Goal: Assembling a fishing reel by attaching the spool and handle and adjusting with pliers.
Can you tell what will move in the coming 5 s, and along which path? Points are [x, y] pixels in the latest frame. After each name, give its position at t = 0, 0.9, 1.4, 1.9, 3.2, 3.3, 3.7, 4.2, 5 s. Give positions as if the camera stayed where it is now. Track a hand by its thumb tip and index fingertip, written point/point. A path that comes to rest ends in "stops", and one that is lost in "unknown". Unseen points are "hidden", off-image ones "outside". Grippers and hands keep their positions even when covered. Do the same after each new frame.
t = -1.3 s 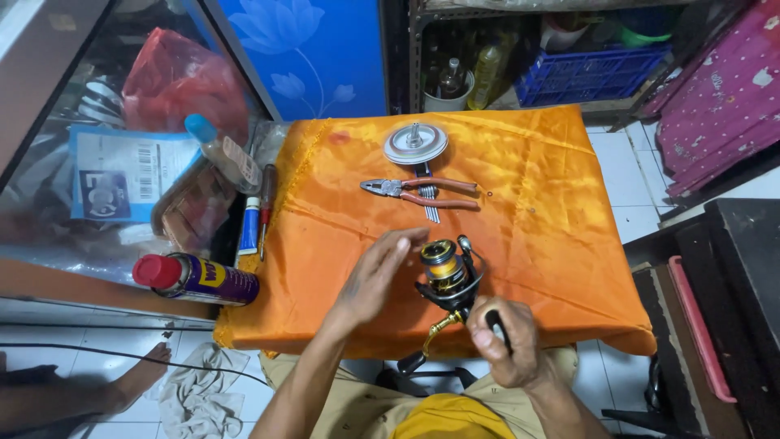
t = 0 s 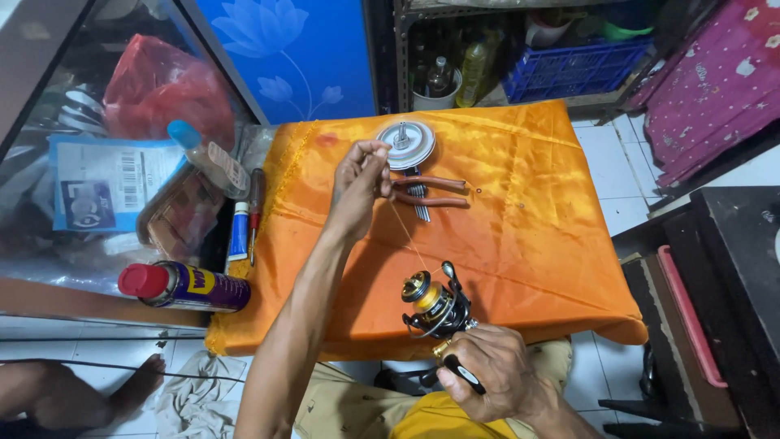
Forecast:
black and gold fishing reel: [438, 310] [474, 300] [465, 305] [470, 323] [447, 284] [448, 285] [451, 283] [457, 278] [462, 287]
left hand: [384, 150]/[386, 150] [334, 146]/[336, 135] [432, 420]/[441, 380] [436, 416]/[453, 425] [449, 395]/[416, 400] [446, 392]/[411, 393] [405, 303]/[389, 320] [450, 382]/[424, 386] [417, 335]/[405, 349]
right hand: [443, 369]/[451, 365] [473, 353]/[484, 350] [486, 336]/[490, 349] [487, 348]/[492, 365] [455, 305]/[461, 313] [459, 306]/[466, 314] [464, 311]/[469, 318] [474, 298]/[475, 305] [486, 309]/[483, 318]

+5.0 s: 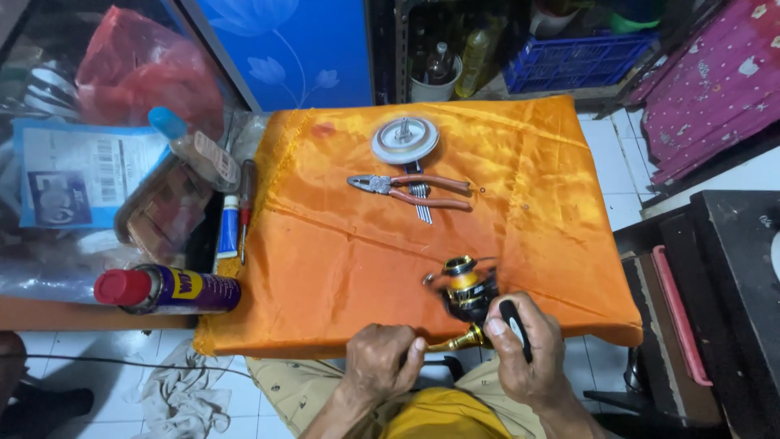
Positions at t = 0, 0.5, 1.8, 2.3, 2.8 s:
left hand: [419, 341]/[405, 354] [432, 357]/[411, 372] [417, 318]/[404, 330] [451, 389]/[427, 398] [418, 301]/[409, 312]

